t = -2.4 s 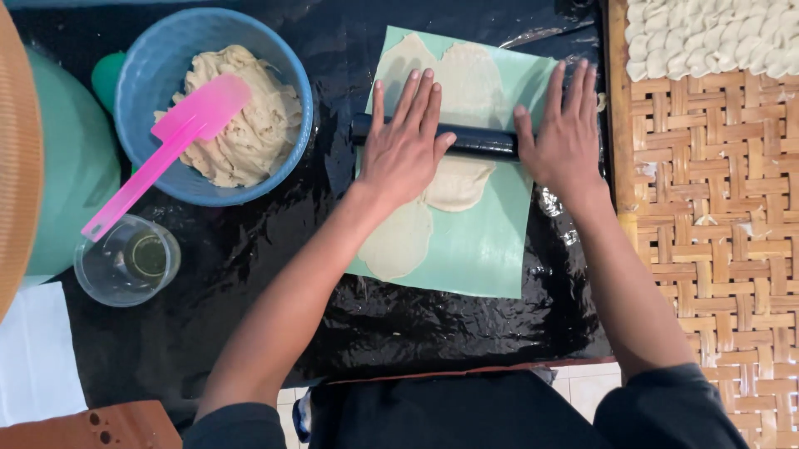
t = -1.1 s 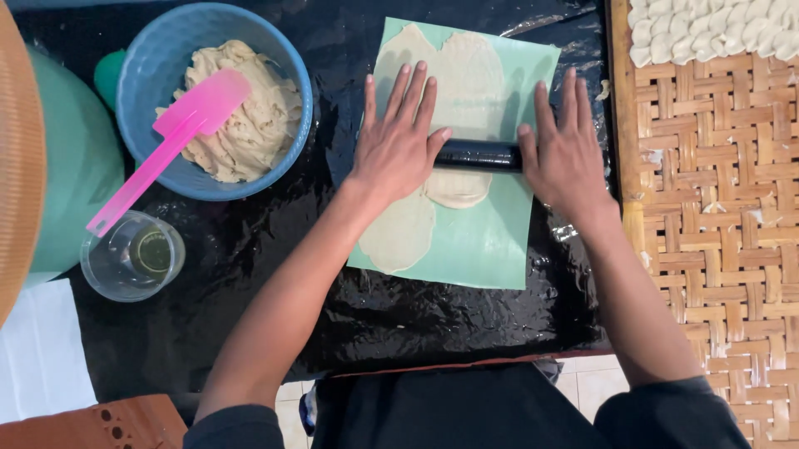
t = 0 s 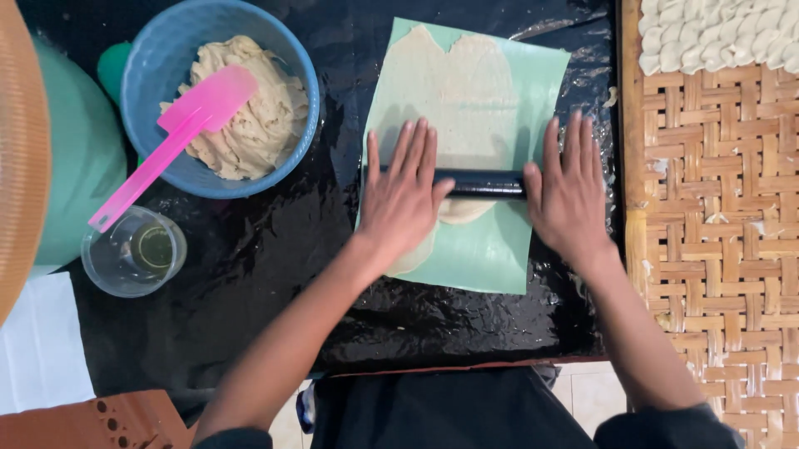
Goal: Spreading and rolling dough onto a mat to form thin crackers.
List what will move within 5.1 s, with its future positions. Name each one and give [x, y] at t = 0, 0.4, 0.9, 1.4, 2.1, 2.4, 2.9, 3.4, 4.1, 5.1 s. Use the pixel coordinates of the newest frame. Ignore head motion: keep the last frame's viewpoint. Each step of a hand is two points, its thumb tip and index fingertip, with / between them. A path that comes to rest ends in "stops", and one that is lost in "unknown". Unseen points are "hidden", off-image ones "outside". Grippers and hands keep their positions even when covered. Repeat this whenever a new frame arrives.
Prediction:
black rolling pin: [484, 183] [485, 186] [482, 231] [487, 234] [470, 162] [469, 191] [469, 225] [470, 242] [466, 183] [467, 249]
green mat with flattened dough: [459, 157] [459, 157] [459, 157] [456, 159] [441, 128] stops
left hand: [452, 177]/[431, 126] [450, 183]/[425, 129] [434, 280]/[430, 232] [420, 250]/[438, 219] [435, 167]/[420, 111] [435, 210]/[418, 145] [427, 277]/[420, 221] [409, 254]/[413, 235] [423, 177]/[411, 126] [420, 287]/[413, 238]
right hand: [528, 165]/[558, 119] [531, 169]/[558, 124] [527, 275]/[552, 230] [492, 302]/[478, 282] [495, 125]/[515, 82] [500, 179]/[529, 132] [498, 265]/[521, 220] [497, 285]/[515, 246] [504, 155]/[520, 126] [506, 290]/[518, 251]

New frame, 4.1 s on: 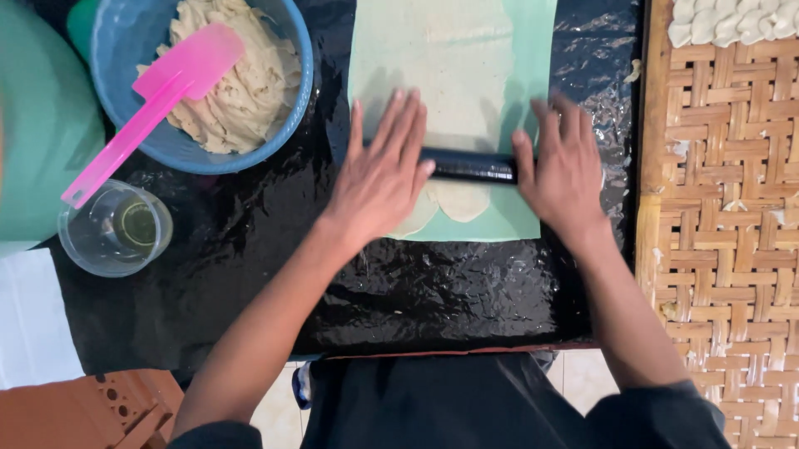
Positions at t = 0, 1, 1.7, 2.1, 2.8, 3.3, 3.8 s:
black rolling pin: [474, 166] [471, 235] [472, 212] [459, 195] [454, 193] [457, 229] [451, 229]
green mat with flattened dough: [449, 102] [449, 102] [449, 102] [448, 116] [445, 198] stops
left hand: [429, 158]/[418, 102] [422, 272]/[416, 223] [402, 237]/[394, 216] [400, 211]/[401, 179] [437, 226]/[407, 152] [413, 265]/[412, 224] [402, 256]/[395, 221]
right hand: [517, 136]/[536, 105] [508, 276]/[524, 237] [516, 283]/[519, 269] [508, 258]/[503, 246] [489, 175]/[518, 128] [480, 255]/[511, 211] [553, 270]/[566, 261]

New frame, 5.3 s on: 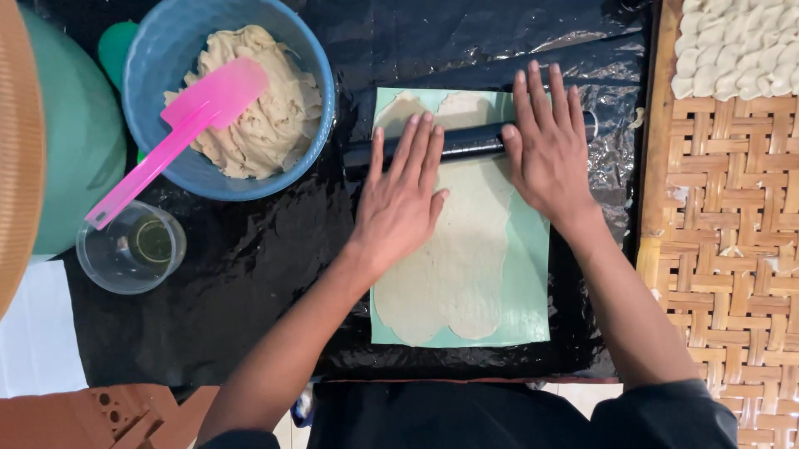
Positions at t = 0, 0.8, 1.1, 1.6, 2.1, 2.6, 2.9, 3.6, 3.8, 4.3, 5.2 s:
black rolling pin: [469, 142] [473, 189] [474, 147] [466, 169] [477, 161] [478, 156] [478, 156] [478, 156] [478, 156] [453, 164] [480, 195]
pink spatula: [186, 131] [186, 131] [186, 131] [186, 131] [207, 148] [216, 145] [231, 121] [230, 146] [234, 152] [311, 185] [470, 123]
small lump of dough: hidden hidden hidden hidden hidden hidden hidden [318, 98] [319, 102] [380, 121] [547, 135]
left hand: [447, 191]/[437, 125] [457, 234]/[436, 174] [462, 141]/[429, 77] [415, 212]/[411, 172] [235, 112]/[223, 102] [256, 119]/[250, 125] [266, 104]/[267, 109] [280, 110]/[263, 131] [270, 115]/[261, 138] [326, 156]/[321, 168] [456, 132]/[505, 120]
right hand: [508, 128]/[522, 75] [513, 212]/[525, 170] [505, 134]/[524, 81] [505, 187]/[518, 138] [498, 164]/[513, 123] [353, 137]/[362, 90] [321, 133]/[345, 78] [323, 143]/[346, 87] [332, 158]/[348, 103] [540, 193]/[531, 156] [547, 235]/[557, 196]

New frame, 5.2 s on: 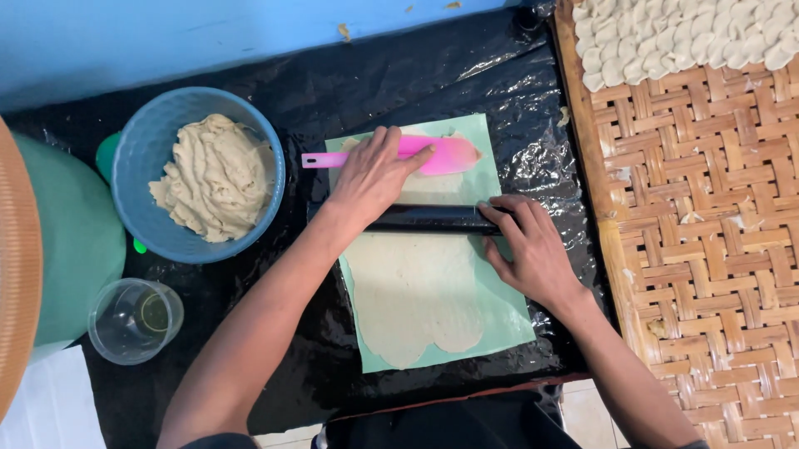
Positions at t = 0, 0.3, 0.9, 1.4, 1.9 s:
left hand: [390, 167]/[432, 148] [400, 168]/[436, 149] [399, 177]/[439, 158] [413, 156]/[436, 134] [401, 165]/[428, 150]

